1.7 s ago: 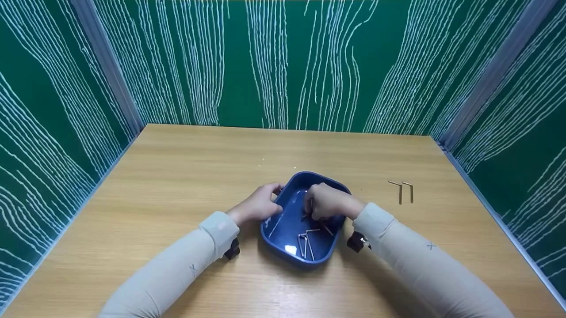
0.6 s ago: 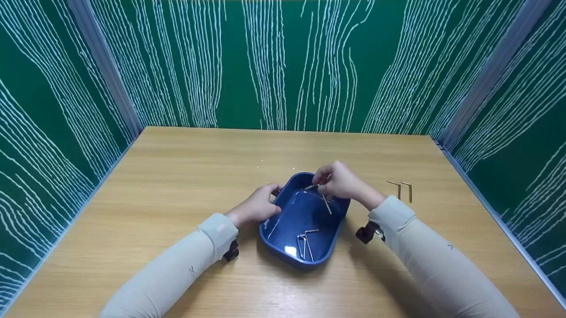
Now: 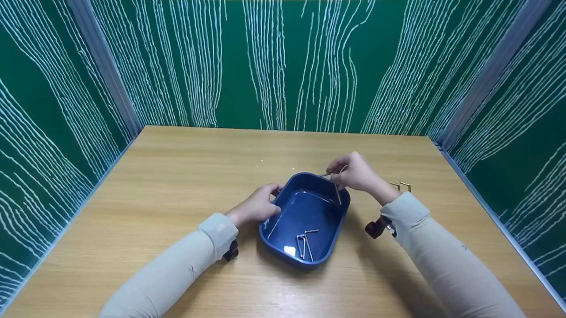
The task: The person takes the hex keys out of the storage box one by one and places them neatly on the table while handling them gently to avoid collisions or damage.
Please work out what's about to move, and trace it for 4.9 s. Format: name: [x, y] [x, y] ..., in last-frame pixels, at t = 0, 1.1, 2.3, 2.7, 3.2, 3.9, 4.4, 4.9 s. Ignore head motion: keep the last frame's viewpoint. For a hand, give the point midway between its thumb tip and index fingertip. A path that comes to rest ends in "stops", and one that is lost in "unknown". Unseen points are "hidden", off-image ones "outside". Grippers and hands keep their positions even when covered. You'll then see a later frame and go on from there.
long metal hex key: [337, 189] [366, 182] [386, 193] stops
right hand: [341, 175] [374, 168] [394, 181] [393, 186] [394, 192] [385, 169] [376, 167] [361, 172]

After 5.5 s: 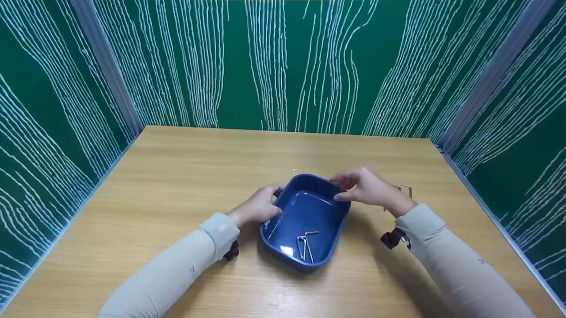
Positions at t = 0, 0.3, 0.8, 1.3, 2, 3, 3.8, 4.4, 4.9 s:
long metal hex key: [309, 246] [309, 246] [309, 246] [309, 246] [309, 234] [305, 229] [321, 200] [339, 178] [354, 173]
right hand: [344, 189] [337, 201] [328, 220] [325, 236] [318, 226] [321, 228] [325, 199] [348, 179] [363, 170]

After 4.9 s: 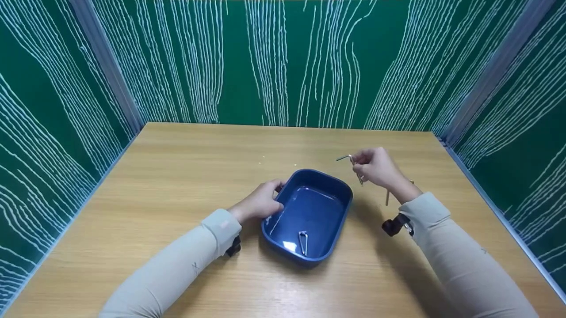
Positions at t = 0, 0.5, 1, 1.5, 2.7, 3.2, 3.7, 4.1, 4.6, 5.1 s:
long metal hex key: [356, 167] [365, 168] [370, 175] [377, 185] [380, 190] stops
right hand: [365, 164] [374, 164] [380, 171] [387, 181] [392, 191] [393, 182] [383, 174] [379, 168] [369, 166] [350, 174]

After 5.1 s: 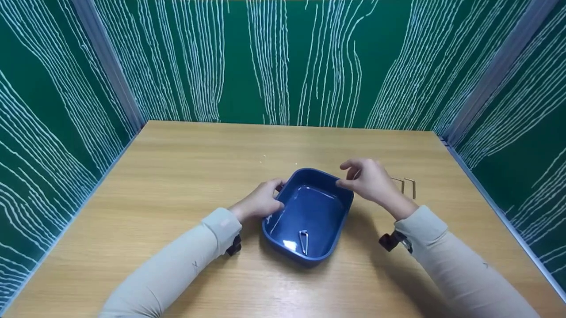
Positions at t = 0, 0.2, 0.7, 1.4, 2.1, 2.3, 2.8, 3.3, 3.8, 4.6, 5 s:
short silver hex key: [301, 239] [301, 239] [301, 239] [301, 239] [301, 239] [301, 243] [298, 241] [297, 234] [306, 222] [316, 200] [325, 193]
right hand: [350, 174] [344, 179] [336, 190] [325, 209] [316, 232] [311, 235] [310, 240] [312, 234] [313, 220] [328, 198] [335, 191]

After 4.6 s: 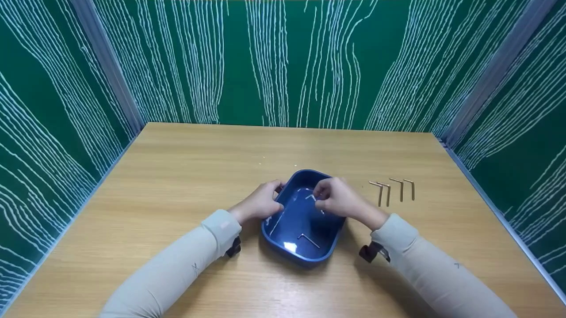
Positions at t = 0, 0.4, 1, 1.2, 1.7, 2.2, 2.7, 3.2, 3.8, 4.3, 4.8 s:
short silver hex key: [316, 201] [325, 194] [338, 183] [342, 181] [356, 176] [365, 177] [371, 183] [373, 191] stops
right hand: [327, 199] [334, 192] [349, 180] [354, 178] [366, 173] [376, 174] [380, 180] [384, 188] [386, 192] [388, 192] [383, 176]

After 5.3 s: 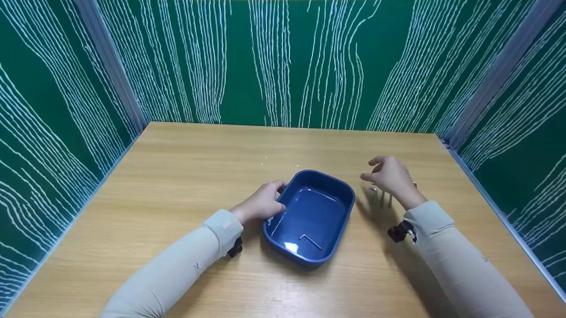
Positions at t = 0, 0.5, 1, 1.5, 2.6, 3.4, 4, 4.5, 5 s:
thin silver hex key: [311, 240] [311, 240] [311, 240] [311, 240] [311, 240] [314, 241] [311, 237] [316, 220] [330, 201]
right hand: [376, 169] [363, 169] [348, 178] [335, 194] [316, 230] [312, 234] [312, 228] [318, 211] [335, 191]

